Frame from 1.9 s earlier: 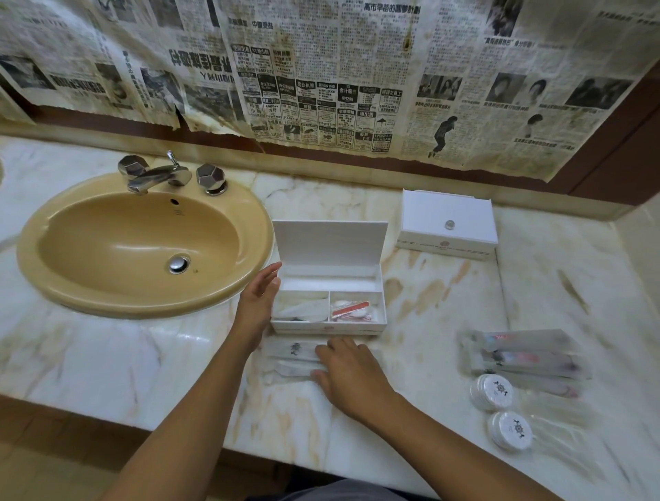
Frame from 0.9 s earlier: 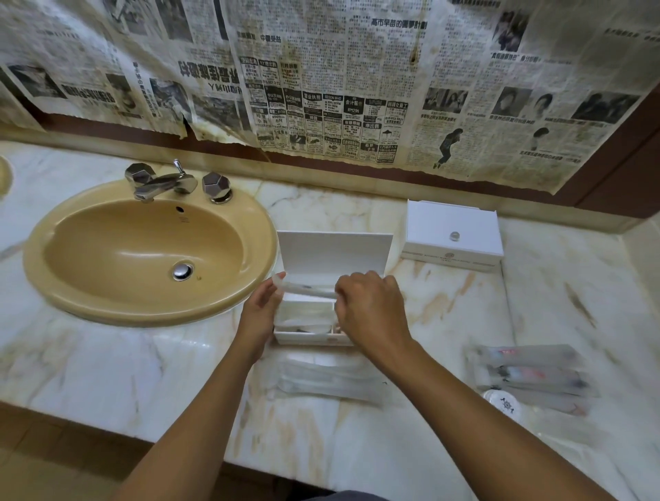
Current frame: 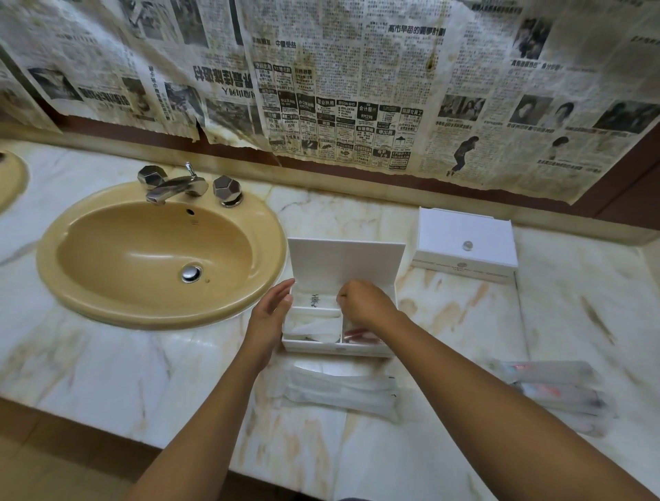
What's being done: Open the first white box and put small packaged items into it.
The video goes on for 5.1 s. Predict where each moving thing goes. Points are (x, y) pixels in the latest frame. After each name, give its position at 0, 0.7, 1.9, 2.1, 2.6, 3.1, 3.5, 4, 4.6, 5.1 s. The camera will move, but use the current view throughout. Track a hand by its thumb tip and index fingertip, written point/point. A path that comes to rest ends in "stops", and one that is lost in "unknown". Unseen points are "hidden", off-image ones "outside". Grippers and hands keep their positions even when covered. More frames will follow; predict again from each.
long translucent packet with logo: (324, 301) (337, 307) (337, 307) (337, 307) (337, 307) (337, 307) hidden hidden hidden hidden
long translucent packet: (340, 383) (340, 383) (321, 394) (322, 393) (318, 382) (320, 279) (323, 291) (327, 295) (340, 312) (340, 312)
long translucent packet: (338, 396) (338, 396) (338, 396) (338, 396) (338, 396) (338, 396) (338, 396) (338, 396) (338, 396) (318, 405)
right hand: (348, 299)/(347, 314) (317, 326)/(315, 323) (358, 380)/(344, 376) (356, 382)/(342, 375) (348, 368)/(341, 370) (347, 288)/(339, 284) (359, 301)/(348, 305) (312, 299)/(324, 300) (310, 327)/(305, 321) (341, 382)/(323, 370)

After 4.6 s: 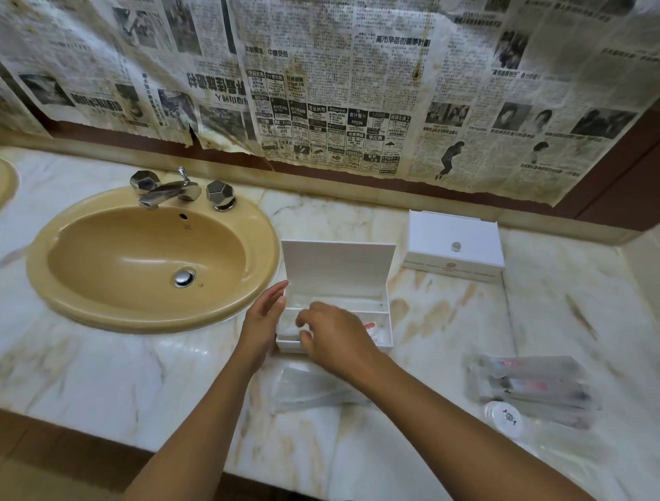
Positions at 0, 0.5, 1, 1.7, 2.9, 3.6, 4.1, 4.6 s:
long translucent packet: (318, 397) (311, 396) (307, 373) (314, 269) (318, 297) (320, 298) (322, 298) (337, 301)
right hand: (304, 327)/(298, 322) (335, 382)/(317, 370) (335, 369)/(324, 365) (342, 278)/(332, 282) (297, 294)/(319, 310) (307, 299)/(329, 310) (307, 299)/(325, 308) (311, 371)/(309, 372)

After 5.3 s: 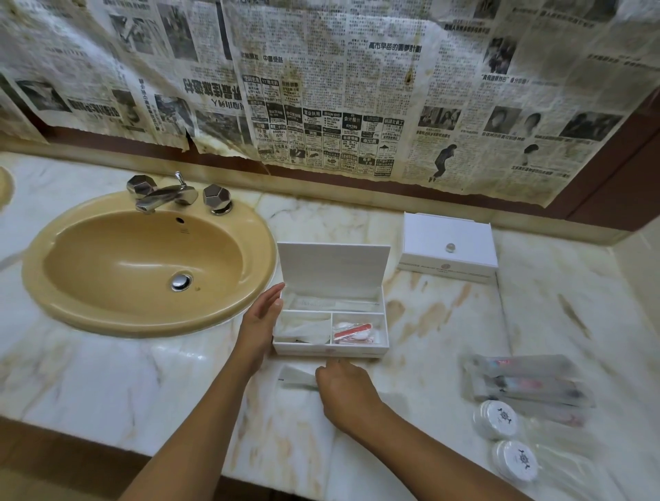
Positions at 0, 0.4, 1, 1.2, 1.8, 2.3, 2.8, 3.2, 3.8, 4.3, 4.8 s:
white hinged box: (331, 313) (331, 313) (331, 313) (331, 313) (331, 313) (328, 316) (327, 322) (330, 318) (330, 317) (334, 300) (335, 234)
long translucent packet: (312, 380) (295, 315) (310, 299) (309, 299) (306, 300) hidden hidden hidden hidden hidden hidden
left hand: (282, 299)/(286, 284) (282, 299)/(286, 283) (283, 299)/(286, 284) (282, 299)/(286, 284) (281, 298)/(285, 283) (285, 302)/(287, 283) (286, 334)/(291, 295) (278, 308)/(291, 291) (294, 321)/(289, 292) (296, 301)/(294, 273) (303, 232)/(309, 211)
right hand: (341, 384)/(328, 378) (315, 320)/(310, 318) (336, 302)/(327, 305) (317, 299)/(328, 310) (293, 299)/(299, 298) (326, 261)/(317, 262) (326, 294)/(312, 287) (334, 341)/(319, 332) (330, 313)/(329, 309) (348, 289)/(366, 265) (350, 226)/(364, 209)

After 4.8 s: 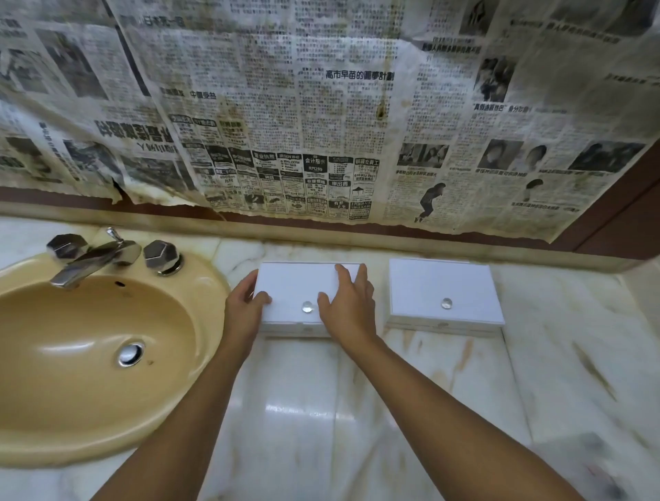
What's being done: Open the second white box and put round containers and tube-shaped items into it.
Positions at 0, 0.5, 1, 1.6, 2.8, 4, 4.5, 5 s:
white hinged box: (445, 296) (445, 296) (445, 296) (438, 299) (337, 470) (339, 466) (338, 438) (337, 437)
left hand: (267, 301)/(272, 273) (270, 281)/(272, 263) (393, 275)/(389, 250) (416, 288)/(400, 265) (296, 472)/(282, 426) (282, 411)/(279, 408) (282, 407)/(276, 403) (281, 408)/(275, 401)
right hand: (324, 289)/(340, 263) (327, 281)/(339, 257) (429, 265)/(441, 248) (459, 286)/(477, 270) (342, 490)/(358, 453) (347, 377)/(354, 359) (434, 449)/(437, 434) outside

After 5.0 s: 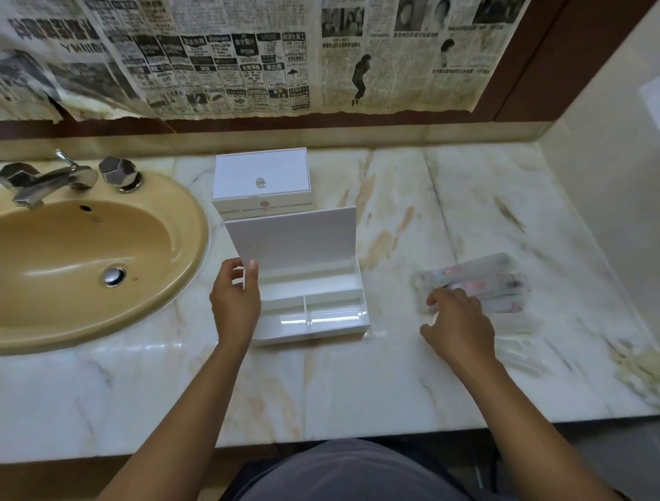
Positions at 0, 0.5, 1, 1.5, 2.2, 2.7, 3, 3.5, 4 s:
stack of round white containers: (443, 320) (433, 318) (382, 302) (389, 304) stops
stack of round white containers: (475, 353) (475, 353) (475, 353) (475, 353) (458, 348) (433, 338) (432, 336) (417, 325) (425, 337)
bunch of wrapped toothbrushes: (476, 286) (470, 283) (462, 279) stops
right hand: (427, 324)/(431, 301) (428, 331)/(421, 313) (381, 312)/(377, 295) (398, 314)/(404, 285) (452, 351)/(442, 331) (436, 351)/(433, 326) (440, 349)/(431, 325) (424, 342)/(414, 318) (421, 349)/(424, 329)

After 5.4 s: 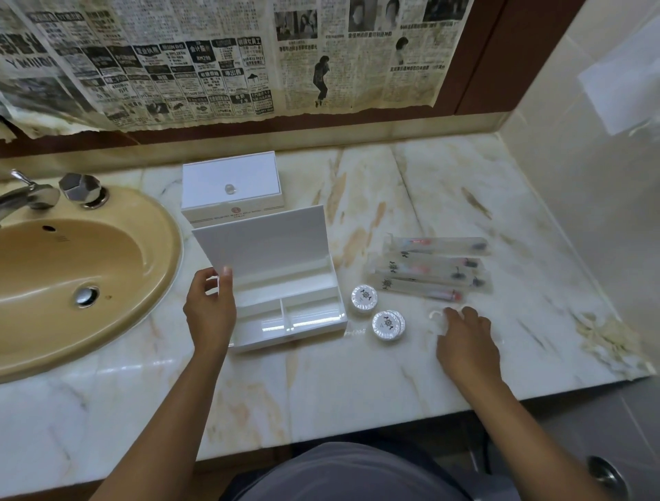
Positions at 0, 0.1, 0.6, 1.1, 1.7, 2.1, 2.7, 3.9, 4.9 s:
round white container: hidden hidden hidden hidden (363, 296) (352, 286) (239, 330) stops
round white container: hidden hidden hidden hidden hidden hidden (359, 298) (353, 289) (249, 312)
right hand: (450, 334)/(449, 308) (442, 332)/(440, 308) (415, 330)/(429, 313) (403, 320)/(416, 305) (354, 302)/(363, 274) (349, 296)/(356, 282) (243, 328)/(247, 325) (341, 280)/(335, 265) (244, 318)/(256, 305)

